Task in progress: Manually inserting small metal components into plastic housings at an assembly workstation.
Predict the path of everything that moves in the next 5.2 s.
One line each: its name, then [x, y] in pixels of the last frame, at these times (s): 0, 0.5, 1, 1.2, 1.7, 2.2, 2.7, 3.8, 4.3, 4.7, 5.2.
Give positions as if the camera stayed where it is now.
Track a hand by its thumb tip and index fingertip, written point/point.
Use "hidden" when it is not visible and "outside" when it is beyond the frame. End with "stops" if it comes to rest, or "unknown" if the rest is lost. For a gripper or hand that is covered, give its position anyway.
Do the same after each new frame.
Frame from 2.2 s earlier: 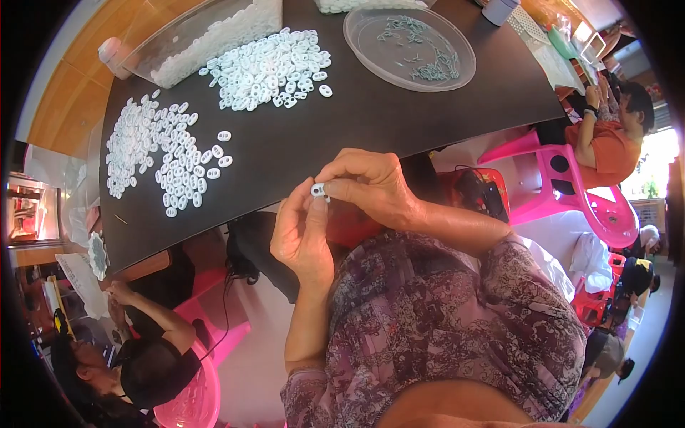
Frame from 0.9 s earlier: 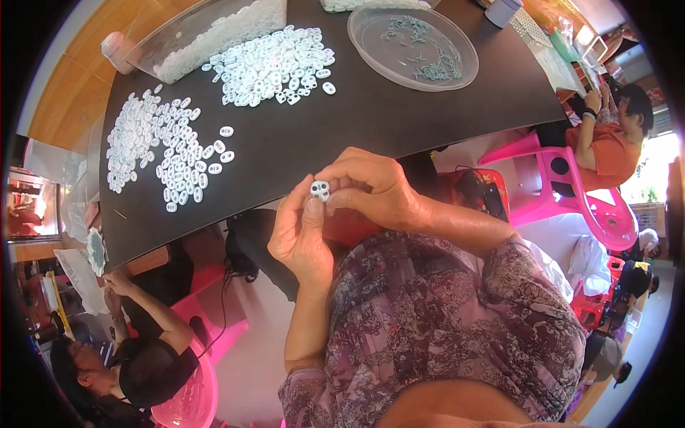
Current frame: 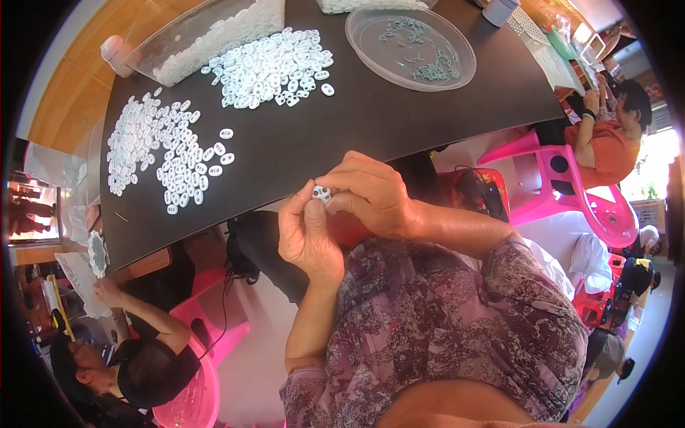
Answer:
white oval plastic housing: [321, 193] [324, 196] [324, 198] [323, 198] [317, 195] [325, 176] hidden hidden hidden hidden hidden
small white plastic insert: hidden hidden hidden hidden hidden hidden hidden hidden [294, 132] [291, 142] [311, 153]
left hand: [314, 204]/[309, 186] [313, 205]/[312, 189] [312, 210]/[314, 196] [311, 207]/[313, 195] [304, 204]/[308, 189] [314, 186]/[311, 166] [320, 113]/[328, 90] [292, 123]/[291, 117] [293, 136]/[289, 125] [292, 146]/[288, 140] [310, 154]/[304, 145]
right hand: [333, 203]/[323, 182] [333, 203]/[325, 185] [332, 204]/[327, 187] [330, 204]/[326, 188] [325, 198]/[322, 184] [336, 176]/[331, 160] outside [409, 45]/[406, 42] [407, 60]/[410, 61] [402, 55]/[403, 54] [335, 131]/[326, 128]

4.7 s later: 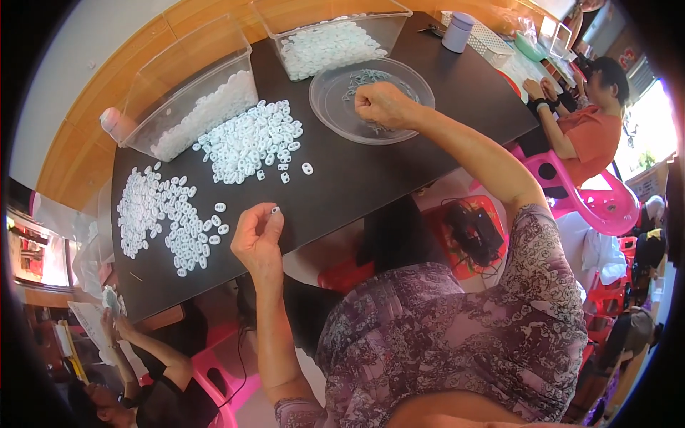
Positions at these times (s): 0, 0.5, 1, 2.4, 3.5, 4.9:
white oval plastic housing: [307, 168] [307, 168] [307, 168] [307, 168] [307, 168] [293, 217]
small white plastic insert: [275, 210] [290, 220] [290, 236] [291, 244] [282, 240] [284, 228]
small metal pin: hidden hidden [294, 236] [297, 244] [288, 236] [287, 224]
left hand: [277, 213]/[272, 208] [289, 221]/[283, 214] [286, 231]/[272, 221] [297, 247]/[283, 233] [283, 241]/[277, 232] [282, 228]/[281, 223]
right hand: [364, 110]/[365, 109] [305, 201]/[298, 199] [299, 232]/[291, 229] [302, 242]/[299, 234] [304, 211]/[305, 207] [300, 211]/[292, 210]

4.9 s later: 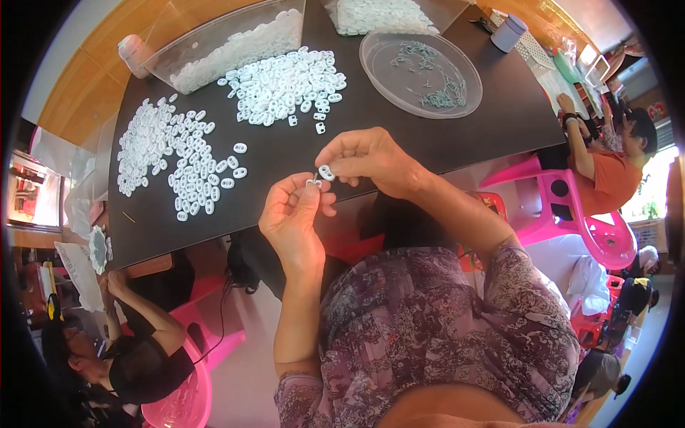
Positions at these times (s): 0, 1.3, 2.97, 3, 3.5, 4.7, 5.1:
white oval plastic housing: [326, 172] [324, 179] [313, 182] [314, 182] [318, 188] [317, 199] [315, 201]
small white plastic insert: [312, 183] [319, 193] [318, 188] [319, 188] [321, 195] [322, 209] [320, 211]
left hand: [311, 182]/[309, 177] [318, 195]/[316, 184] [306, 186]/[304, 176] [308, 186]/[305, 175] [312, 195]/[307, 177] [316, 208]/[305, 188] [316, 210]/[306, 190]
right hand: [334, 167]/[323, 165] [331, 174]/[317, 173] [328, 193]/[316, 177] [328, 192]/[317, 176] [332, 196]/[322, 178] [330, 199]/[320, 191] [328, 201]/[318, 194]

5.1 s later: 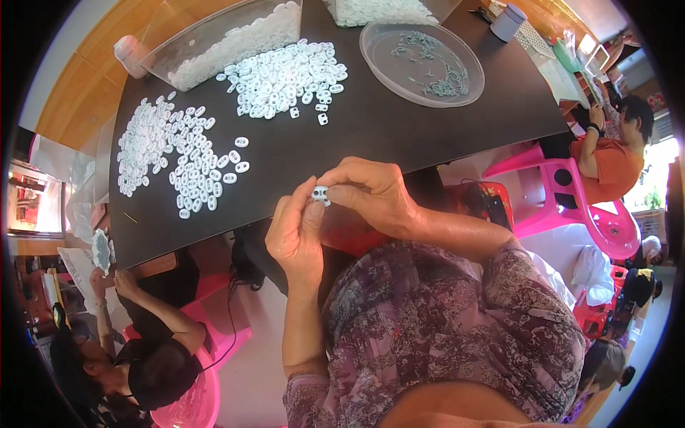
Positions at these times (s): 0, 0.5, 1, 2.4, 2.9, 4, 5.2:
left hand: [321, 202]/[310, 182] [320, 200]/[311, 180] [315, 201]/[307, 184] [314, 202]/[317, 190] [309, 199]/[318, 193] [311, 211]/[312, 197] [326, 126]/[323, 117]
right hand: [333, 192]/[323, 186] [333, 191]/[323, 185] [330, 203]/[320, 188] [333, 201]/[330, 184] [332, 199]/[328, 183] [323, 210]/[328, 193] outside

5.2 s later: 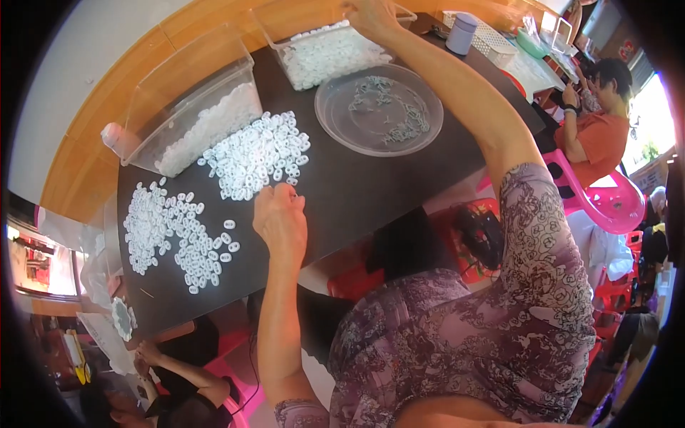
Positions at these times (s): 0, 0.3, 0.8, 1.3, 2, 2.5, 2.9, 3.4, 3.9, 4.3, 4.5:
small white plastic insert: hidden hidden hidden hidden [281, 246] [285, 252] [288, 257] [293, 263] [290, 270] stops
small metal pin: hidden hidden hidden hidden hidden [315, 239] [315, 249] [315, 262] [302, 261] stops
left hand: [298, 199]/[292, 193] [298, 211]/[290, 205] [307, 220]/[301, 223] [297, 222]/[294, 220] [285, 242]/[277, 235] [309, 249]/[303, 241] [316, 251]/[313, 249] [299, 259]/[291, 250] [292, 269]/[286, 261] stops
right hand: [345, 12]/[343, 8] [356, 92]/[353, 89] [355, 110]/[350, 111] [356, 128]/[354, 128] [363, 126]/[365, 123] [329, 235]/[331, 231] [325, 249]/[326, 251] [318, 252]/[322, 249] [313, 261]/[317, 257] stops

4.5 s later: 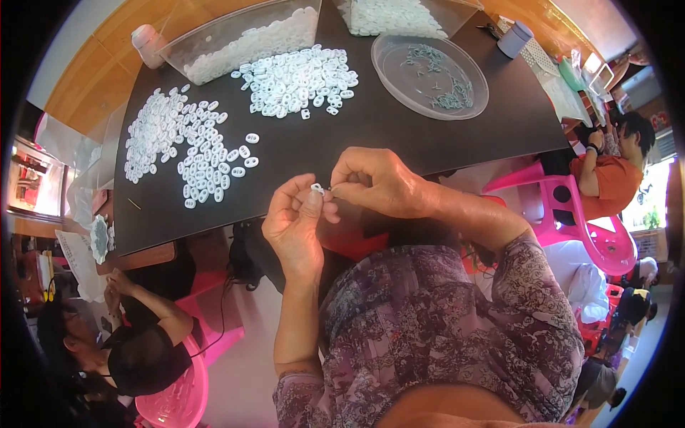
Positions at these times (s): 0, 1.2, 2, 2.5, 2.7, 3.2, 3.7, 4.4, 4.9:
small white plastic insert: [317, 188] [319, 192] [315, 187] [309, 181] [306, 178] [306, 177] [305, 178] [304, 177] [300, 175]
small metal pin: [326, 190] [325, 193] [320, 186] [318, 181] [313, 177] [314, 177] [313, 178] [312, 177] [308, 174]
white oval plastic housing: hidden hidden hidden hidden hidden hidden hidden [330, 100] [330, 151]
left hand: [316, 190]/[316, 184] [320, 193]/[322, 192] [314, 189]/[317, 185] [308, 181]/[310, 177] [303, 178]/[305, 172] [304, 177]/[306, 172] [304, 178]/[306, 173] [303, 178]/[305, 173] [296, 176]/[299, 171]
right hand: [342, 191]/[343, 185] [334, 196]/[334, 193] [328, 189]/[329, 188] [332, 160]/[330, 153] [349, 108]/[344, 101] [348, 108]/[345, 105] [335, 114]/[335, 111] [333, 102]/[332, 95] [328, 139]/[328, 150]

